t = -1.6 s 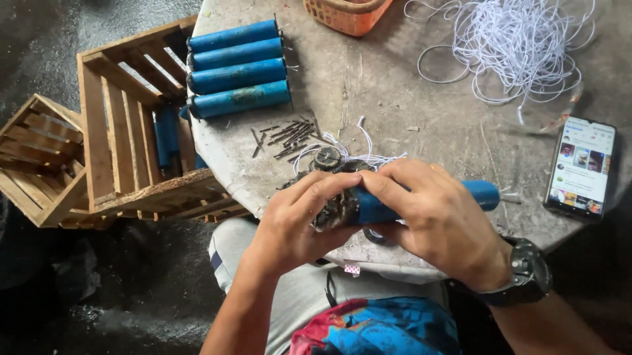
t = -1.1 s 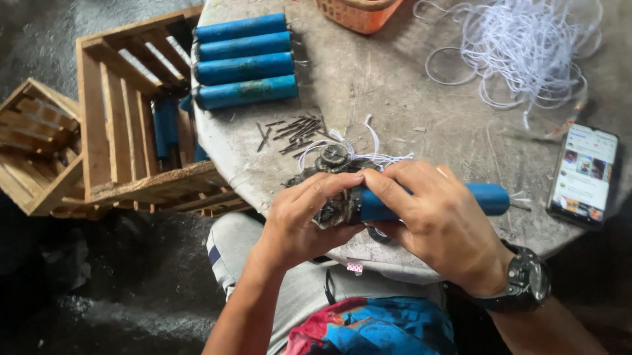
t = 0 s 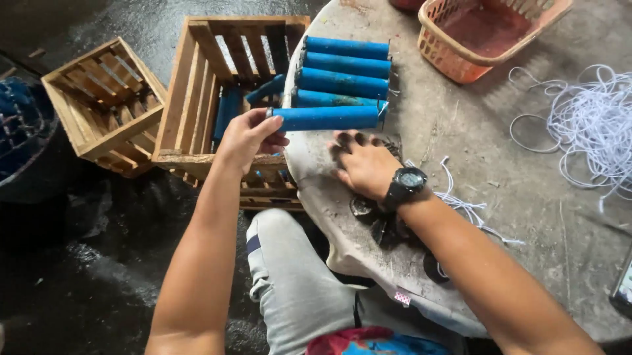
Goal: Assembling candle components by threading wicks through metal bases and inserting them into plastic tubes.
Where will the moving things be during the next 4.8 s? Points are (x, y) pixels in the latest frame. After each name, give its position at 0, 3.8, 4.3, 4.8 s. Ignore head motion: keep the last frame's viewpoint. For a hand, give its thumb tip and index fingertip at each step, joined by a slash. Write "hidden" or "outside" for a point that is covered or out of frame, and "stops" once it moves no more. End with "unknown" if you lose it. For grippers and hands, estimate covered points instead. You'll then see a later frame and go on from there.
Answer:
blue plastic tube: (326, 118) (358, 119) stops
blue plastic tube: hidden (590, 271) (590, 264) (629, 295)
round metal base with wick: (271, 119) (327, 112) stops
round metal base with wick: hidden hidden (452, 230) (466, 224)
pile of thin metal pins: (354, 144) (407, 152) stops
left hand: (282, 119)/(278, 114) (442, 214)/(444, 205) (440, 236)/(448, 221) (468, 220)/(460, 219)
right hand: (330, 171)/(331, 146) outside (614, 294)/outside outside

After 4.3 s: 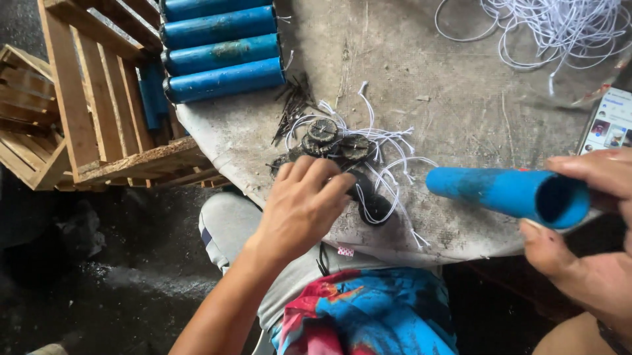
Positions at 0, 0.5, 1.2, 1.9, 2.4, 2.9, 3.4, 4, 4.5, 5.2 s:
blue plastic tube: (504, 192) (551, 216) (457, 197) (455, 189) (462, 201) (466, 195) (459, 197) (464, 196) stops
round metal base with wick: (357, 187) (340, 194) (420, 342) (392, 279) (338, 267) (339, 251) (362, 206) (456, 206) (478, 193) (449, 172)
left hand: (348, 196)/(349, 180) (340, 189)/(333, 189) (468, 332)/(443, 301) (427, 268)/(415, 262) (371, 250)/(350, 258) (343, 227)/(368, 217) (362, 244)/(403, 152) (432, 241)/(473, 175) (476, 228)/(497, 151) (455, 203)/(443, 143)
right hand: (529, 223)/(561, 162) (575, 255)/(610, 179) (444, 231)/(457, 166) (443, 221)/(495, 127) (456, 227)/(457, 205) (467, 214)/(468, 204) (445, 219)/(471, 185) (439, 222)/(481, 188) (446, 223)/(514, 182) (457, 216)/(465, 191)

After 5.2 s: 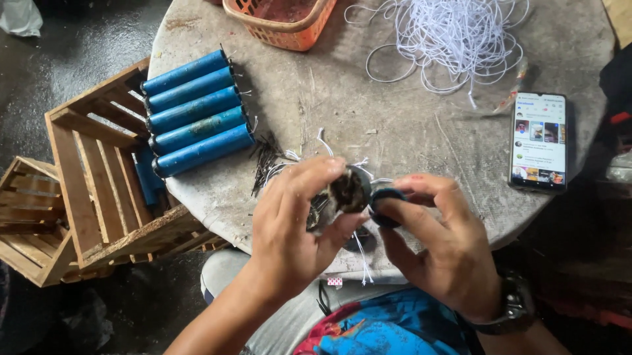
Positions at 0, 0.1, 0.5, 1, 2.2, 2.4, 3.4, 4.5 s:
blue plastic tube: (388, 206) (388, 204) (394, 199) (403, 197) (383, 212) (445, 159) (475, 161) (452, 166)
round metal base with wick: (350, 190) (351, 200) (363, 211) (376, 204) (399, 209) (537, 106) (445, 108) (536, 127)
left hand: (362, 213)/(338, 171) (364, 230)/(336, 184) (376, 245)/(346, 191) (387, 235)/(364, 176) (408, 242)/(395, 176) (352, 245)/(323, 169) (411, 298)/(399, 254) (337, 239)/(336, 242)
right hand: (386, 224)/(383, 203) (389, 224)/(383, 203) (384, 233)/(396, 214) (388, 232)/(381, 201) (397, 228)/(410, 195) (516, 124)/(543, 106) (488, 123)/(457, 101) (523, 147)/(520, 124)

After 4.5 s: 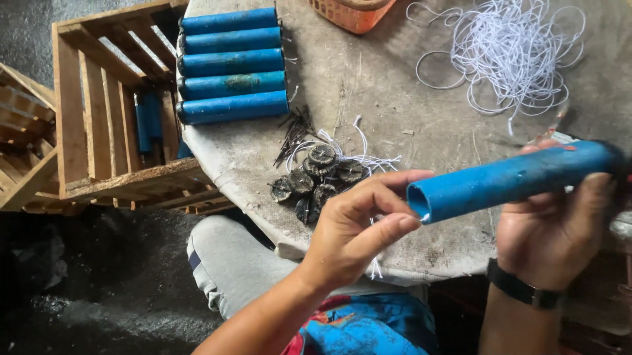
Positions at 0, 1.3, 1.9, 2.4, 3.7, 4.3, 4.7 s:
blue plastic tube: (509, 180) (451, 229) (458, 239) (456, 235) (474, 233) (471, 228) (471, 227)
round metal base with wick: (612, 160) (398, 223) (408, 233) (407, 224) (407, 227) (414, 228) (415, 227)
left hand: (413, 222)/(407, 225) (468, 152)/(455, 141) (274, 134)/(279, 140) (288, 116)/(283, 116) (373, 245)/(373, 243) (379, 299)/(378, 304) (376, 311)/(376, 309)
right hand: (598, 176)/(590, 154) (508, 214)/(513, 220) (515, 236)/(523, 226) (510, 228)/(519, 220) (538, 227)/(523, 212) (539, 213)/(535, 205) (536, 212)/(531, 205)

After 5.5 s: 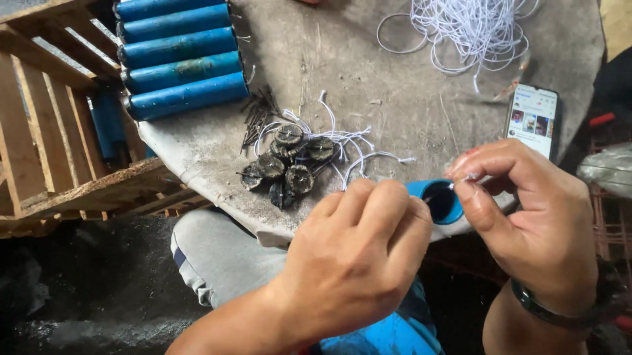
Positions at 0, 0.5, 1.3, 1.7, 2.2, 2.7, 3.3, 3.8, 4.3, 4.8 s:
blue plastic tube: (433, 200) (430, 199) (459, 193) (468, 196) (434, 200) (414, 205) (411, 208) (410, 209) (417, 221) (445, 208)
round metal base with wick: (387, 188) (390, 187) hidden hidden hidden (392, 191) (396, 193) (399, 195) (401, 196) (383, 191)
thin metal pin: (429, 199) (430, 194) hidden hidden hidden (421, 210) (410, 227) (412, 237) (421, 233) (474, 221)
left hand: (413, 215)/(411, 213) (422, 213)/(416, 219) (430, 200)/(401, 211) (432, 193)/(402, 210) (394, 219)/(396, 243) (395, 232)/(393, 250) (400, 234)/(369, 256) (402, 233)/(374, 255) (393, 246)/(372, 268) (365, 247)/(376, 233)
right hand: (461, 183)/(460, 184) (466, 172)/(462, 173) (470, 176)/(462, 174) (462, 186)/(454, 182) (434, 201)/(421, 197) (434, 240)/(430, 191) (434, 221)/(424, 219) (425, 234)/(418, 229) (414, 258)/(417, 206) (444, 243)/(473, 190)

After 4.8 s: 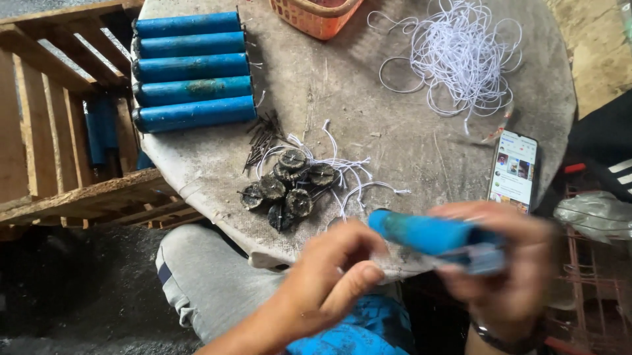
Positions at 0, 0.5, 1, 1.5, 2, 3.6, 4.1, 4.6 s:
blue plastic tube: (434, 237) (430, 204) (400, 225) (392, 222) (219, 144) (274, 43) stops
blue plastic tube: hidden hidden hidden hidden hidden (91, 102) (105, 103) (90, 56)
round metal base with wick: (376, 217) (360, 223) (319, 229) (309, 224) (156, 161) (225, 55) stops
thin metal pin: (472, 251) (463, 225) (458, 208) (448, 203) (251, 125) hidden hidden hidden
left hand: (376, 270)/(381, 257) (350, 252)/(339, 201) (320, 252)/(313, 212) (295, 250)/(283, 204) (140, 176)/(124, 152) (103, 118)/(99, 125) (112, 122)/(111, 128) (58, 96)/(73, 95)
right hand: (444, 270)/(471, 223) (481, 203)/(471, 183) (447, 241)/(435, 210) (424, 239)/(424, 204) (246, 147)/(246, 119) unknown

